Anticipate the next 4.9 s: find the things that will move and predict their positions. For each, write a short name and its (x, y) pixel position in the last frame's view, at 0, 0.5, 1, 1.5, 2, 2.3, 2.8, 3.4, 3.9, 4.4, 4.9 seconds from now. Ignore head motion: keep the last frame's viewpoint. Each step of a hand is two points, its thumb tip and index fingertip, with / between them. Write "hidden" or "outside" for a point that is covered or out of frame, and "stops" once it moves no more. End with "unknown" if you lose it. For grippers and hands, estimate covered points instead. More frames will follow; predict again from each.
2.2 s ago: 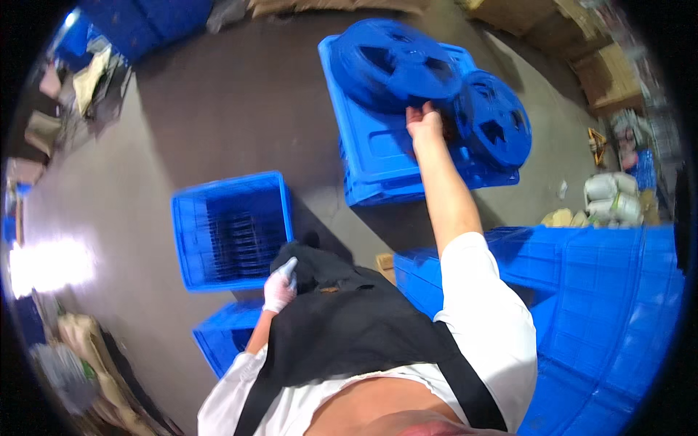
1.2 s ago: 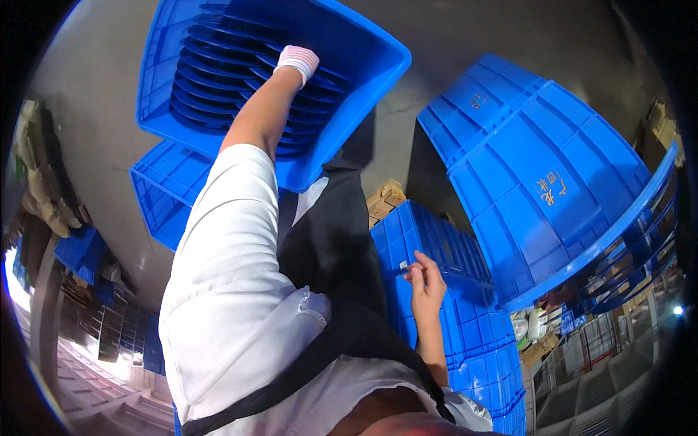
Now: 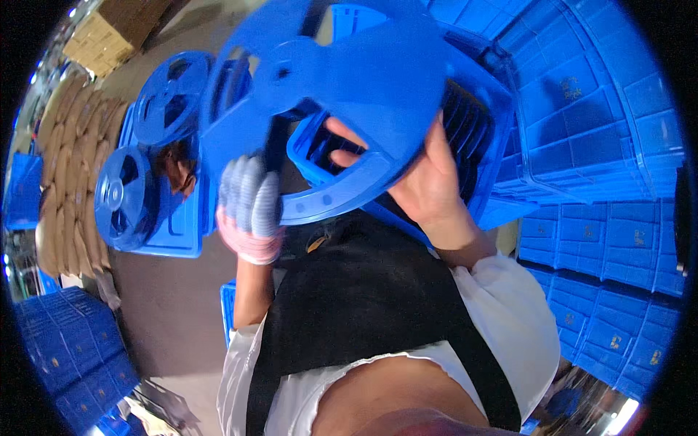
blue plastic reel: (316, 98) (527, 131) (470, 131) (448, 100) (433, 110) stops
left hand: (282, 192)/(276, 174) (368, 91)/(378, 73) (387, 103)/(406, 95) (397, 91)/(405, 90) (400, 77)/(406, 73) (383, 66)/(389, 59) (373, 62)/(379, 52) (365, 52)/(366, 40) (365, 55)/(367, 43) (367, 53)/(369, 42) (359, 56)/(358, 46)
right hand: (442, 104)/(370, 85) (551, 189)/(547, 170) (503, 158)/(498, 146) (474, 90)/(468, 94) (433, 97)/(442, 103) (437, 136)/(447, 136) (415, 196)/(423, 179) (412, 203)/(421, 190) (411, 202)/(420, 191) (408, 203)/(417, 192) (442, 128)/(449, 126)

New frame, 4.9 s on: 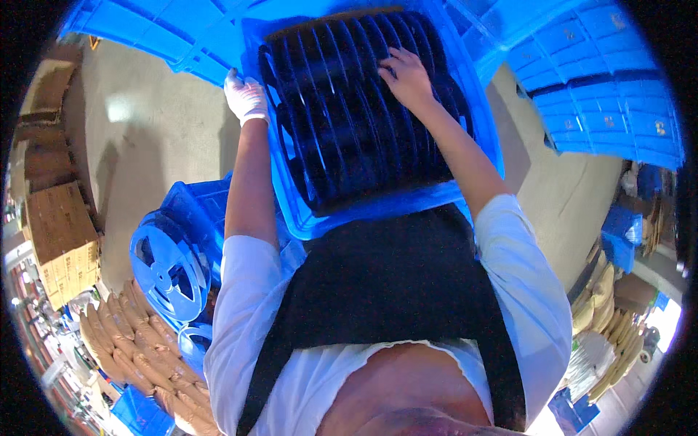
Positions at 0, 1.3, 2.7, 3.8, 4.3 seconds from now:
blue plastic reel: hidden hidden (372, 143) (372, 135) (555, 105)
left hand: (246, 81)/(235, 71) (242, 75)/(240, 66) (246, 66)/(242, 59) (248, 65)/(246, 56) (255, 66)/(251, 57)
right hand: (379, 71)/(384, 62) (373, 37)/(383, 14) (389, 156)/(392, 137) (367, 133)/(378, 132) (621, 170)/(638, 156)

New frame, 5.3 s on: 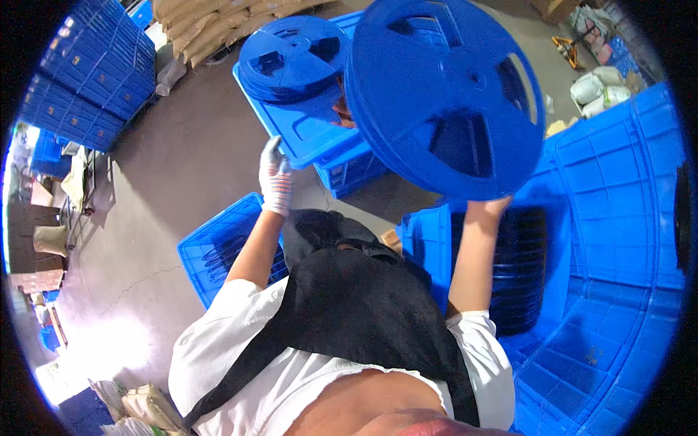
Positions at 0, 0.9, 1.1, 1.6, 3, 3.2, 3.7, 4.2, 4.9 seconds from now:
blue plastic reel: (447, 96) (303, 40) (300, 38) (314, 29) stops
blue plastic reel: hidden hidden hidden hidden (511, 299) (536, 310) (530, 267) (489, 258) (487, 255)
left hand: (289, 156)/(284, 135) (232, 59)/(241, 54) (249, 50)/(241, 46) (254, 42)/(229, 30) (468, 213)/(486, 206) stops
right hand: (516, 165)/(507, 145) (353, 60)/(348, 66) (349, 60)/(354, 64) (354, 72)/(369, 72) (494, 325)/(505, 331) (523, 365)/(537, 368) (506, 306)/(521, 312) (468, 258)/(481, 267) (468, 287)/(467, 292)

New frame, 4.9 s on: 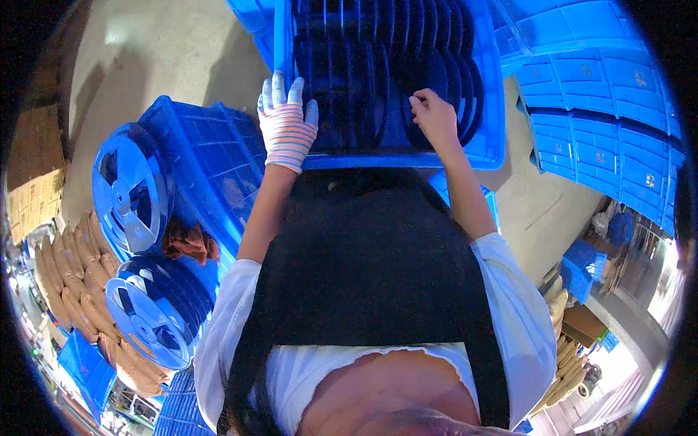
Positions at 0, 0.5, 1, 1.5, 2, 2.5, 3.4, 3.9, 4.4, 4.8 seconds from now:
blue plastic reel: hidden hidden hidden (400, 101) (418, 69) (84, 195) (116, 192) (122, 193) stops
pair of blue plastic reels: hidden hidden hidden hidden hidden hidden hidden (436, 105) (440, 101) (473, 89)
left hand: (312, 103)/(299, 80) (310, 101)/(298, 78) (314, 101)/(301, 76) (348, 119)/(360, 96) (366, 117)/(370, 100) (243, 164)/(217, 150) (198, 210)/(179, 205) (293, 128)/(297, 103) (352, 116)/(357, 89) (352, 115)/(353, 92)
right hand: (406, 98)/(412, 93) (363, 98)/(375, 85) (354, 95)/(372, 87) (378, 97)/(396, 83) (469, 41)/(472, 32) (130, 196)/(92, 188) (167, 198)/(138, 195) (434, 93)/(435, 83) (444, 97)/(452, 93) (494, 92)/(504, 88)

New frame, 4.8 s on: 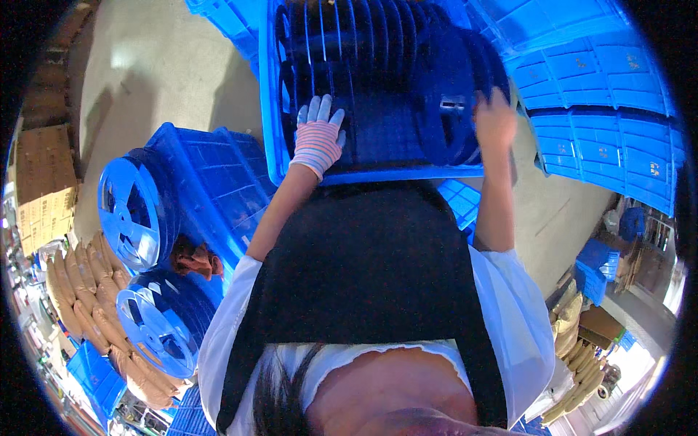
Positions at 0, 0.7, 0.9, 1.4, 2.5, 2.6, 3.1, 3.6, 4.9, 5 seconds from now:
pair of blue plastic reels: (456, 96) (398, 86) (386, 92) (360, 111) stops
blue plastic reel: (450, 108) (450, 108) (450, 108) (450, 108) (461, 101) (493, 94) (430, 83) (388, 110) stops
left hand: (341, 134)/(340, 111) (342, 128)/(337, 109) (343, 127)/(338, 108) (323, 111)/(324, 99) (349, 140)/(353, 126) stops
right hand: (476, 96)/(488, 91) (433, 81)/(439, 77) (395, 85)/(404, 87) (362, 111)/(368, 105) (470, 101)/(471, 105) (506, 100)/(502, 105) (449, 83)/(447, 87) (379, 97)/(387, 97) (392, 98)/(406, 87) (394, 96)/(408, 86)

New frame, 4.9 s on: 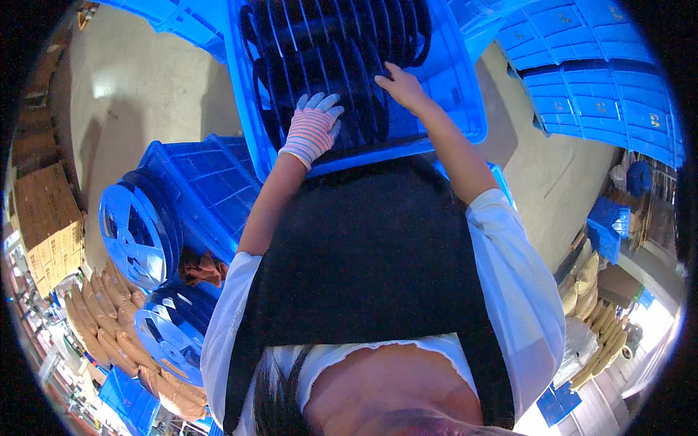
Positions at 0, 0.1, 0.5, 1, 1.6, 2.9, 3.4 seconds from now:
blue plastic reel: (373, 89) (373, 89) (373, 92) (470, 59) (472, 59) (425, 83) (425, 85)
right hand: (374, 77)/(387, 65) (375, 75)/(389, 62) (372, 75)/(378, 67) (525, 42)/(515, 43) (514, 53)/(517, 53) (438, 85)/(446, 69) (433, 85)/(442, 71)

